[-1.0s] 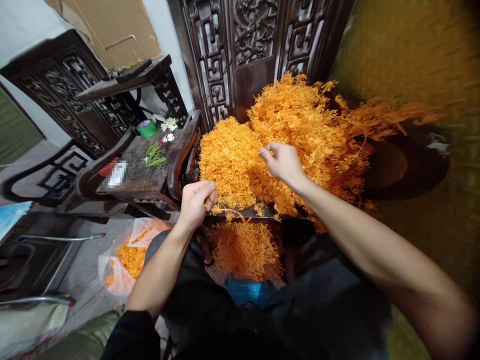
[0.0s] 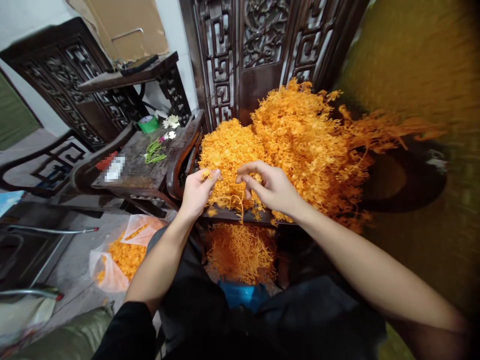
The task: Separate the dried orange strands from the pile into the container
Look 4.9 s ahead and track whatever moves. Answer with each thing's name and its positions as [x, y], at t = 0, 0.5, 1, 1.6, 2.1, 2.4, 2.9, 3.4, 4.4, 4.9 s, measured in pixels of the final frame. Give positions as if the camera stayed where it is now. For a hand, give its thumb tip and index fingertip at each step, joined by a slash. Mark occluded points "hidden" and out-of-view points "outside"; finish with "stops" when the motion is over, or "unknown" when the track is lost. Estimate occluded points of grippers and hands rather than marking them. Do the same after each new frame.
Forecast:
thin dried orange sprig: [233, 200] [226, 208] [229, 203] [234, 199] [232, 259] [227, 259] hidden hidden hidden hidden
small forked dried orange sprig: hidden hidden hidden hidden hidden hidden [236, 215] [249, 212] [232, 210] [221, 207]
left hand: [221, 167]/[215, 179] [235, 188]/[214, 200] [239, 198]/[218, 207] [237, 201]/[221, 209] [243, 247]/[242, 246] [251, 252]/[241, 244] [220, 167]/[227, 178] [237, 189]/[239, 189] [240, 219]/[241, 197] [235, 202]/[223, 192]
right hand: [242, 178]/[235, 174] [262, 145]/[263, 155] [266, 140]/[267, 152] [242, 171]/[242, 177] [228, 137]/[230, 132] [232, 119]/[232, 110] [230, 197]/[216, 202] [240, 192]/[232, 202] [264, 176]/[273, 174] [254, 178]/[257, 172]

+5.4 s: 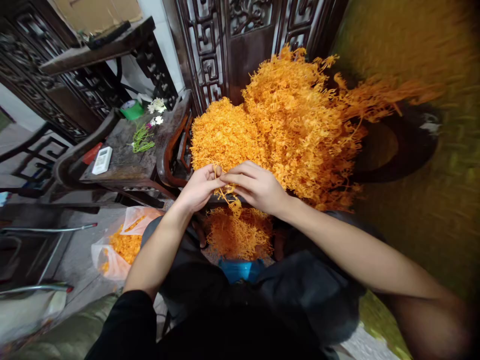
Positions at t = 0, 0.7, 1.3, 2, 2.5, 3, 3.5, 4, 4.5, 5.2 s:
small forked dried orange sprig: [227, 195] [213, 182] [219, 181] [211, 176] [206, 167] [176, 145] [185, 143] [206, 166] [141, 162] hidden
left hand: [234, 181]/[221, 175] [224, 177]/[200, 174] [232, 181]/[209, 173] [218, 173]/[195, 170] [218, 166]/[194, 169] [199, 140]/[182, 155] [206, 142]/[190, 156] [235, 170]/[219, 179] [178, 165]/[168, 168] [225, 231]/[229, 232]
right hand: [231, 188]/[218, 181] [256, 159]/[251, 163] [242, 165]/[249, 173] [235, 168]/[245, 181] [236, 164]/[232, 176] [226, 210]/[222, 219] [222, 207]/[227, 216] [227, 176]/[231, 189] [221, 166]/[218, 170] [208, 114]/[217, 107]

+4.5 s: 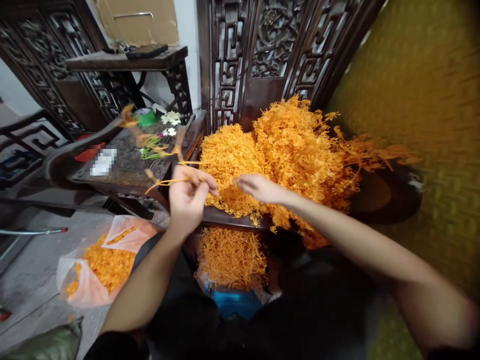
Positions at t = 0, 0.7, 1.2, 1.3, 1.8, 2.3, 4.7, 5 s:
bushy dried orange sprig: hidden hidden hidden [331, 234] [349, 249] [371, 242] [477, 342] [264, 209]
left hand: [207, 184]/[197, 185] [231, 257]/[234, 258] [238, 272]/[240, 275] [253, 266]/[252, 262] [312, 235]/[306, 235] [361, 235]/[363, 219] [305, 231]/[317, 217] [289, 192]/[284, 191]
right hand: [236, 188]/[231, 191] [225, 136]/[232, 131] [361, 206]/[356, 215] [335, 235]/[345, 233] [380, 236]/[360, 231] [423, 251]/[406, 222] outside [281, 209]/[280, 202]

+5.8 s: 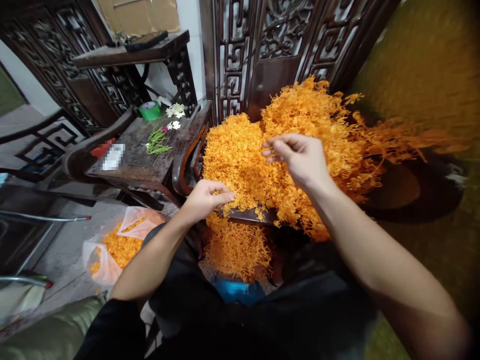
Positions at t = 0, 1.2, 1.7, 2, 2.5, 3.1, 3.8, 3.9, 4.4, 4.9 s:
bushy dried orange sprig: [227, 208] [232, 210] [231, 209] [247, 202] [256, 208] [242, 193] [254, 196] [251, 201] [245, 206] [242, 201]
left hand: [237, 196]/[231, 203] [230, 174]/[224, 182] [241, 178]/[229, 186] [236, 169]/[235, 169] [255, 192]/[249, 185] [245, 170]/[235, 171] [261, 187]/[250, 176] [261, 186]/[249, 177] [256, 186]/[249, 183] [237, 170]/[228, 165]
right hand: [267, 143]/[263, 147] [276, 153]/[277, 165] [264, 166]/[264, 176] [253, 185]/[244, 175] [256, 191]/[258, 193] [269, 190]/[258, 188] [260, 186]/[256, 172] [255, 192]/[252, 174] [262, 188]/[257, 191] [284, 171]/[282, 175]

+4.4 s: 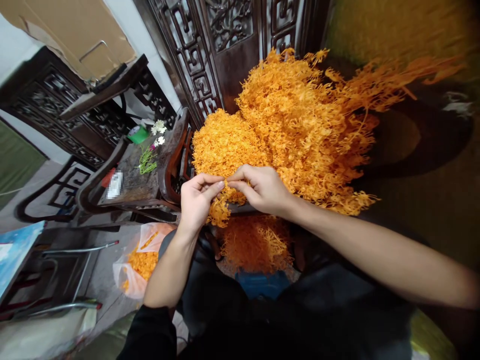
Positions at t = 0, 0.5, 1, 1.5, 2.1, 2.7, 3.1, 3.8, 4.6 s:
bushy dried orange sprig: [221, 204] [216, 199] [229, 203] [208, 212] [220, 201] [228, 212] [237, 219] [230, 203] [221, 206]
left hand: [227, 182]/[222, 180] [201, 172]/[197, 170] [221, 181]/[215, 163] [209, 182]/[201, 168] [214, 179]/[203, 167] [241, 191]/[241, 199] [236, 196]/[230, 206] [210, 179]/[213, 183] [242, 201]/[235, 194]
right hand: [231, 182]/[230, 186] [247, 160]/[249, 164] [224, 183]/[226, 189] [273, 126]/[278, 139] [241, 181]/[237, 183] [231, 182]/[231, 180] [234, 198]/[231, 198] [229, 195]/[226, 193] [239, 185]/[230, 180]

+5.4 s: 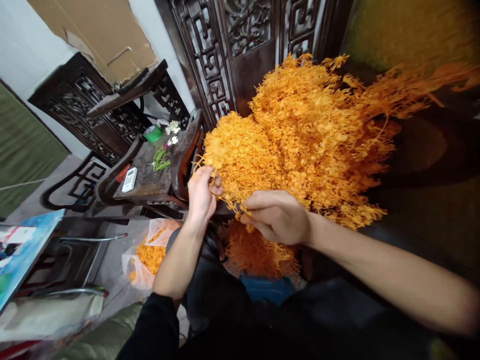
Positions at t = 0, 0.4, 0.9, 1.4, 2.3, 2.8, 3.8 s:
bushy dried orange sprig: [229, 196] [226, 204] [233, 217] [236, 218] [224, 210] [232, 208] [229, 212]
left hand: [222, 168]/[217, 174] [235, 183]/[231, 181] [240, 197]/[228, 210] [224, 191]/[214, 203] [224, 186]/[219, 177] [231, 180]/[227, 179] [240, 193]/[237, 193]
right hand: [240, 215]/[249, 220] [239, 184]/[237, 176] [244, 188]/[246, 191] [271, 154]/[269, 157] [256, 173]/[240, 160] [236, 194]/[247, 205] [246, 189]/[236, 178]

